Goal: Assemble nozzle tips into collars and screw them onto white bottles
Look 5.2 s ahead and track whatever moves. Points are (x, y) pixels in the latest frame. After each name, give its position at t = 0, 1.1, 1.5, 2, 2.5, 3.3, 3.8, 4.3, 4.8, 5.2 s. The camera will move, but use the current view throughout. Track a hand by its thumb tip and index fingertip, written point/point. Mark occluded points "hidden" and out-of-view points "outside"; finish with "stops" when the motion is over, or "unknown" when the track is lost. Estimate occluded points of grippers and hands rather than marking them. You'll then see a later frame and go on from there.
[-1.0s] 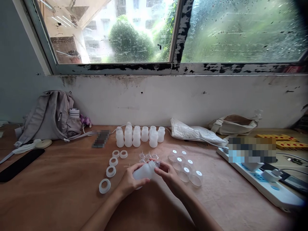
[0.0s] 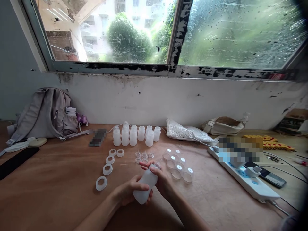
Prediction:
white plastic bottle: (145, 187) (140, 169) (135, 168) (135, 169) (132, 172) (136, 166) (143, 141) (141, 139) stops
white collar with nozzle tip: (154, 170) (148, 162) (146, 162) (147, 164) (145, 170) (147, 160) (147, 132) (142, 130) stops
clear bottle cap: (177, 172) (174, 174) (157, 158) (152, 163) (150, 168) (150, 160) (146, 130) (139, 127) hidden hidden
left hand: (149, 185)/(153, 185) (144, 173)/(142, 163) (140, 169)/(138, 162) (141, 170)/(139, 163) (139, 171)/(137, 165) (140, 169)/(138, 159) (126, 156)/(126, 154) (126, 161)/(128, 159) (125, 161)/(126, 157) (129, 162)/(126, 152)
right hand: (151, 167)/(148, 166) (172, 169)/(174, 169) (163, 155)/(161, 150) (157, 163)/(154, 157) (153, 169)/(152, 165) (154, 157)/(150, 154) (145, 130)/(146, 128) (141, 129)/(141, 127) (144, 131)/(143, 126) (151, 159)/(149, 156)

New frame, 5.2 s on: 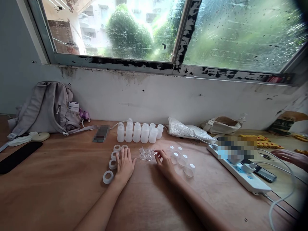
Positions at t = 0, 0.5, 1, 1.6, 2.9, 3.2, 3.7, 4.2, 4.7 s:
white collar ring: (125, 148) (131, 153) (139, 159) (144, 163) stops
left hand: (135, 158)/(132, 148) (137, 158)/(138, 152) (142, 162)/(142, 152) (147, 168)/(148, 158) (145, 167)/(148, 157) (145, 169)/(148, 160) (146, 169)/(147, 161) (145, 167)/(147, 162) (146, 164)/(147, 161)
right hand: (157, 155)/(154, 152) (154, 160)/(151, 157) (153, 160)/(152, 158) (152, 164)/(148, 159) (151, 165)/(148, 158) (151, 167)/(147, 159) (150, 167)/(147, 161) (150, 167)/(148, 163) (149, 162)/(147, 162)

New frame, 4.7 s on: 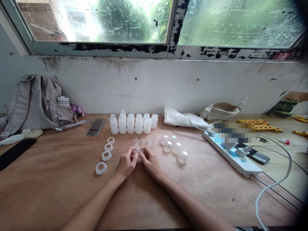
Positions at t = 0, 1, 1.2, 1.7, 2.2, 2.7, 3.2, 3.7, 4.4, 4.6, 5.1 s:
white collar ring: (137, 153) (136, 154) (137, 154) (138, 153) (136, 154) (135, 152) (125, 147) (125, 147) (125, 149) (127, 149) (127, 147)
clear nozzle tip: (138, 151) (137, 153) (138, 153) (138, 153) (139, 154) (139, 152) (126, 143) (127, 144) (126, 147) (127, 148) (125, 147)
white plastic bottle: hidden hidden hidden hidden hidden hidden hidden hidden (130, 103) (132, 95) (146, 151)
left hand: (137, 154)/(138, 151) (138, 153)/(138, 154) (137, 153)/(138, 153) (137, 155)/(138, 151) (135, 152)/(138, 149) (138, 152)/(139, 149) (127, 146)/(125, 143) (127, 148)/(127, 143) (128, 149)/(127, 146) (129, 148)/(127, 146) (129, 146)/(127, 144)
right hand: (140, 152)/(138, 152) (139, 153)/(137, 154) (140, 152)/(138, 153) (140, 155)/(139, 154) (141, 150)/(139, 146) (143, 151)/(144, 155) (146, 116)/(146, 117) (133, 111)/(132, 110) (136, 97)/(137, 98) (146, 91)/(145, 93) (150, 140)/(152, 143)

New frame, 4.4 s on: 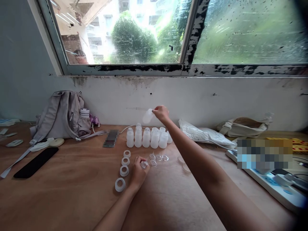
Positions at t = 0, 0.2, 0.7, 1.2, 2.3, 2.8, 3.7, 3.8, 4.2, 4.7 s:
white collar ring: (144, 165) (145, 166) (147, 164) (148, 164) (151, 164) (150, 165) (151, 164) (152, 164) (153, 163) (150, 166)
white plastic bottle: (148, 117) (154, 112) (169, 170) (168, 171) (165, 170) (163, 173) (165, 171) (165, 172) (166, 175) (161, 172)
left hand: (146, 165)/(146, 162) (148, 164)/(146, 162) (148, 162)/(146, 159) (148, 161)/(146, 159) (148, 162)/(147, 161) (147, 161)/(147, 161) (148, 162)/(149, 160) (149, 162)/(150, 160) (150, 162)/(152, 158) (151, 164)/(150, 161)
right hand: (154, 112)/(154, 113) (168, 108)/(167, 110) (172, 159)/(174, 162) (169, 181)/(164, 160) (166, 176)/(164, 164) (162, 174)/(162, 172) (166, 176)/(163, 165) (164, 178)/(164, 171) (166, 172)/(163, 173) (165, 178)/(160, 167)

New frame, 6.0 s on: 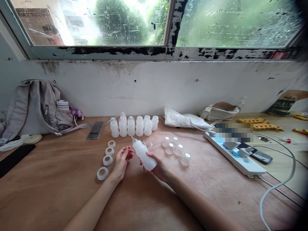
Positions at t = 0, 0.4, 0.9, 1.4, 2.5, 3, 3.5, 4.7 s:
white collar ring: (136, 143) (131, 150) (127, 158) (128, 160) (145, 144) (147, 147) (147, 145) (145, 146)
clear nozzle tip: (133, 139) (127, 146) (123, 154) (124, 154) (149, 141) (152, 147) (151, 145) (149, 145)
white plastic bottle: (146, 158) (140, 158) (137, 169) (138, 175) (135, 152) (136, 152) (134, 147) (130, 150)
clear bottle cap: (169, 150) (169, 150) (169, 150) (169, 150) (169, 150) (169, 150) (169, 150) (150, 146)
left hand: (129, 148)/(131, 147) (131, 150)/(132, 146) (133, 153)/(131, 150) (133, 155)/(131, 155) (139, 158)/(135, 146) (138, 157)/(135, 146) (130, 150)/(126, 142) (127, 148)/(127, 146)
right hand: (147, 151)/(141, 157) (140, 162)/(142, 155) (134, 172)/(135, 170) (137, 167)/(130, 178) (147, 150)/(143, 147) (153, 146)/(150, 143) (154, 143)/(152, 142) (155, 145)/(152, 142)

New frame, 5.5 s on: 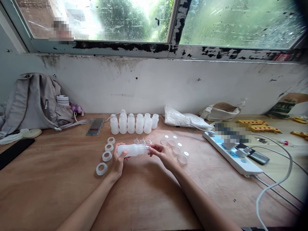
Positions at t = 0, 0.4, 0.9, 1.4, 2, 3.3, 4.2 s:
white collar ring: (141, 150) (142, 150) (142, 141) (139, 102) (132, 114) stops
clear nozzle tip: (146, 149) (147, 149) (146, 139) hidden hidden hidden hidden
white plastic bottle: (128, 151) (129, 152) (129, 145) (131, 105) (131, 119) stops
clear bottle cap: (147, 150) (147, 150) (146, 139) (142, 101) (132, 111) stops
left hand: (127, 149)/(125, 145) (129, 150)/(127, 146) (129, 147)/(122, 138) (128, 145)/(124, 140) (128, 145)/(125, 141) (127, 146)/(128, 145) (110, 168)/(112, 159)
right hand: (150, 149)/(147, 147) (151, 149)/(147, 146) (149, 137)/(146, 135) (141, 100)/(144, 96) (130, 112)/(131, 110) (141, 138)/(138, 138) (141, 149)/(140, 146)

